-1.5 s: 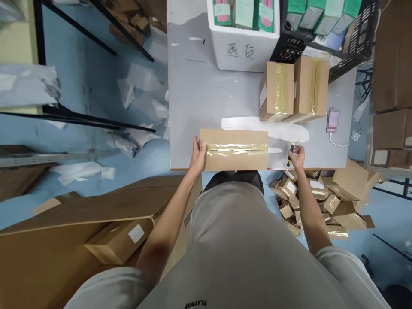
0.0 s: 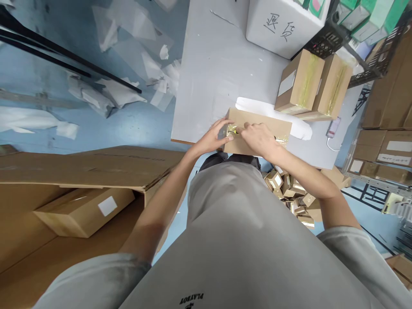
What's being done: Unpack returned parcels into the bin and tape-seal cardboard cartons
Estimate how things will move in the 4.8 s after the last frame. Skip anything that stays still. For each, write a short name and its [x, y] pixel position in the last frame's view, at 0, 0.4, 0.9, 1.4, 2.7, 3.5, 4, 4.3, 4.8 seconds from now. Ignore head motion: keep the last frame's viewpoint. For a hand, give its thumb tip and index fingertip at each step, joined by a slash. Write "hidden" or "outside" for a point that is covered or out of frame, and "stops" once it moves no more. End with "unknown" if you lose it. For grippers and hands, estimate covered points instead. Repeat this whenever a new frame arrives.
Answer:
long taped cardboard carton: [257, 134] [257, 135] [254, 137] [238, 133] [265, 126] [264, 131] [264, 132] stops
black and yellow utility knife: [241, 130] [295, 142] [303, 148] [282, 148] [301, 132] [253, 143] [245, 144] [246, 160] [301, 146]
left hand: [233, 138]/[234, 122] [233, 138]/[233, 123] [229, 137]/[228, 123] [208, 133]/[206, 118] [247, 106]/[244, 96] [244, 118]/[238, 111] [242, 121]/[238, 114] [242, 122]/[238, 114] [242, 119]/[238, 109]
right hand: [244, 131]/[240, 132] [282, 138]/[281, 142] [296, 148]/[292, 145] [278, 139]/[275, 146] [287, 129]/[289, 136] [251, 149]/[244, 148] [246, 152]/[242, 143] [251, 168]/[243, 164] [293, 146]/[292, 145]

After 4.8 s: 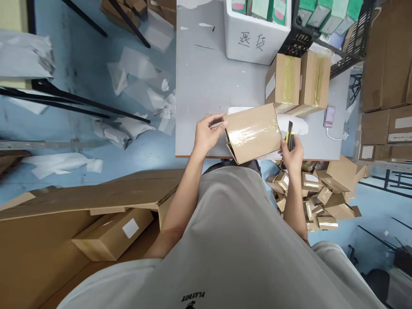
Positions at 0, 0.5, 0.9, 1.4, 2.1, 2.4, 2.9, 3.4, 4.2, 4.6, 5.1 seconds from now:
long taped cardboard carton: [253, 134] [233, 131] [231, 132] [231, 132] [234, 135] [234, 135] [214, 135] [243, 135] [250, 136] stops
black and yellow utility knife: [290, 137] [266, 146] [264, 144] [264, 137] [265, 147] [266, 157] [263, 147] [284, 137] [243, 139] [238, 139] [237, 136]
left hand: [229, 123]/[225, 116] [244, 132]/[247, 124] [252, 139]/[257, 133] [255, 138]/[258, 131] [255, 139]/[259, 135] [254, 140]/[259, 133] [191, 130]/[180, 115] [208, 129]/[209, 126] [228, 146]/[228, 133] stops
right hand: [284, 139]/[284, 139] [264, 148]/[260, 144] [264, 147]/[260, 140] [266, 146]/[266, 136] [269, 155]/[265, 152] [268, 163]/[267, 159] [258, 139]/[258, 143] [278, 136]/[275, 140] [242, 142]/[237, 135] [235, 142]/[237, 139] [239, 137]/[240, 136]

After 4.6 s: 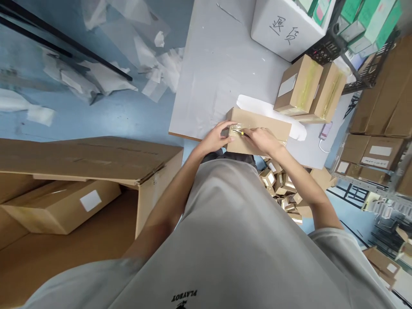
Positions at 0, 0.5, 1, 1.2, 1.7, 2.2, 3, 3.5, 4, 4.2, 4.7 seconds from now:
long taped cardboard carton: [257, 133] [258, 133] [254, 135] [249, 134] [241, 131] [291, 133] [302, 136] stops
black and yellow utility knife: [245, 134] [245, 130] [300, 145] [296, 145] [275, 143] [330, 137] [296, 148] [292, 148] [292, 148] [290, 147] [293, 157]
left hand: [234, 139]/[236, 124] [237, 137]/[236, 123] [236, 136]/[229, 122] [229, 135]/[224, 121] [215, 131]/[206, 114] [266, 138]/[260, 123] [288, 132]/[287, 120] [292, 132]/[288, 120] stops
right hand: [243, 136]/[243, 133] [248, 133]/[247, 132] [296, 144]/[290, 143] [291, 145]/[291, 147] [270, 136]/[269, 139] [319, 133]/[318, 134] [299, 152]/[291, 142] [295, 153]/[288, 142] [296, 153]/[289, 144] [295, 152]/[288, 143] [299, 159]/[294, 150]

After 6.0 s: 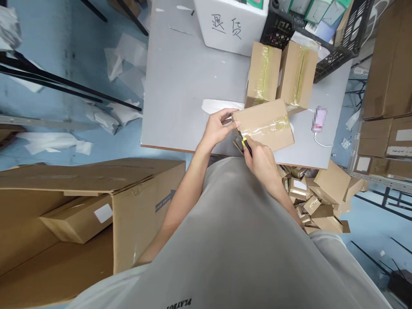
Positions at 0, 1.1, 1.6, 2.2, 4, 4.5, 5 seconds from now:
long taped cardboard carton: [263, 128] [261, 130] [248, 132] [247, 132] [252, 136] [262, 131] [242, 131]
black and yellow utility knife: [245, 143] [296, 137] [281, 144] [281, 141] [284, 148] stops
left hand: [244, 123]/[240, 112] [239, 121]/[238, 108] [236, 113]/[238, 106] [271, 142]/[279, 133] [211, 123]/[212, 120] unknown
right hand: [248, 148]/[243, 140] [293, 137]/[291, 132] [281, 145]/[279, 137] [282, 143]/[283, 134] [284, 147]/[291, 144] [282, 131]/[286, 127] [277, 135]/[273, 135]

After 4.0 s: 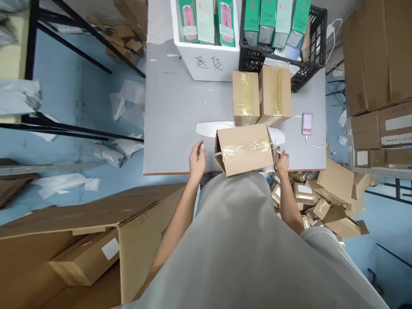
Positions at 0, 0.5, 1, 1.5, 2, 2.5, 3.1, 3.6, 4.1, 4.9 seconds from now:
long taped cardboard carton: [244, 149] [252, 144] [234, 146] [222, 146] [224, 148] [224, 146] [222, 148] [219, 150] [223, 153] [223, 153]
right hand: [278, 154]/[284, 150] [270, 140]/[274, 135] [267, 144]/[264, 145] [252, 146]/[256, 136] [251, 121]/[250, 124] [246, 124]/[246, 122] [243, 148]/[241, 138] [241, 157]/[238, 159] [226, 157]/[225, 156] [230, 152]/[226, 146]

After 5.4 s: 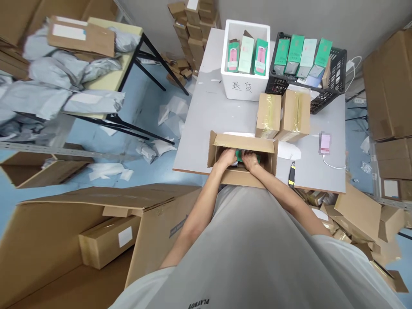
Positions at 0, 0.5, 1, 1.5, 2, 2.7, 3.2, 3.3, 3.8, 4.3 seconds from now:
long taped cardboard carton: [243, 158] [243, 152] [241, 146] stops
green product box with pink picture: [239, 156] [244, 156] hidden [250, 122] [262, 128] [272, 109] hidden hidden [276, 119] [286, 124]
left hand: [233, 158]/[239, 151] [226, 142]/[232, 140] [218, 148]/[218, 133] [239, 150]/[238, 140] [240, 149]/[246, 139] [237, 144]/[254, 151] [248, 153]/[241, 142] [251, 154]/[242, 141] [259, 156]/[246, 143] [255, 155]/[251, 151]
right hand: [246, 158]/[245, 154] [257, 164]/[252, 157] [261, 164]/[265, 159] [259, 167]/[262, 165] [260, 166]/[263, 164] [262, 142]/[264, 138] [267, 126]/[278, 109] [266, 117]/[277, 99] [264, 106]/[277, 91] [277, 107]/[279, 96]

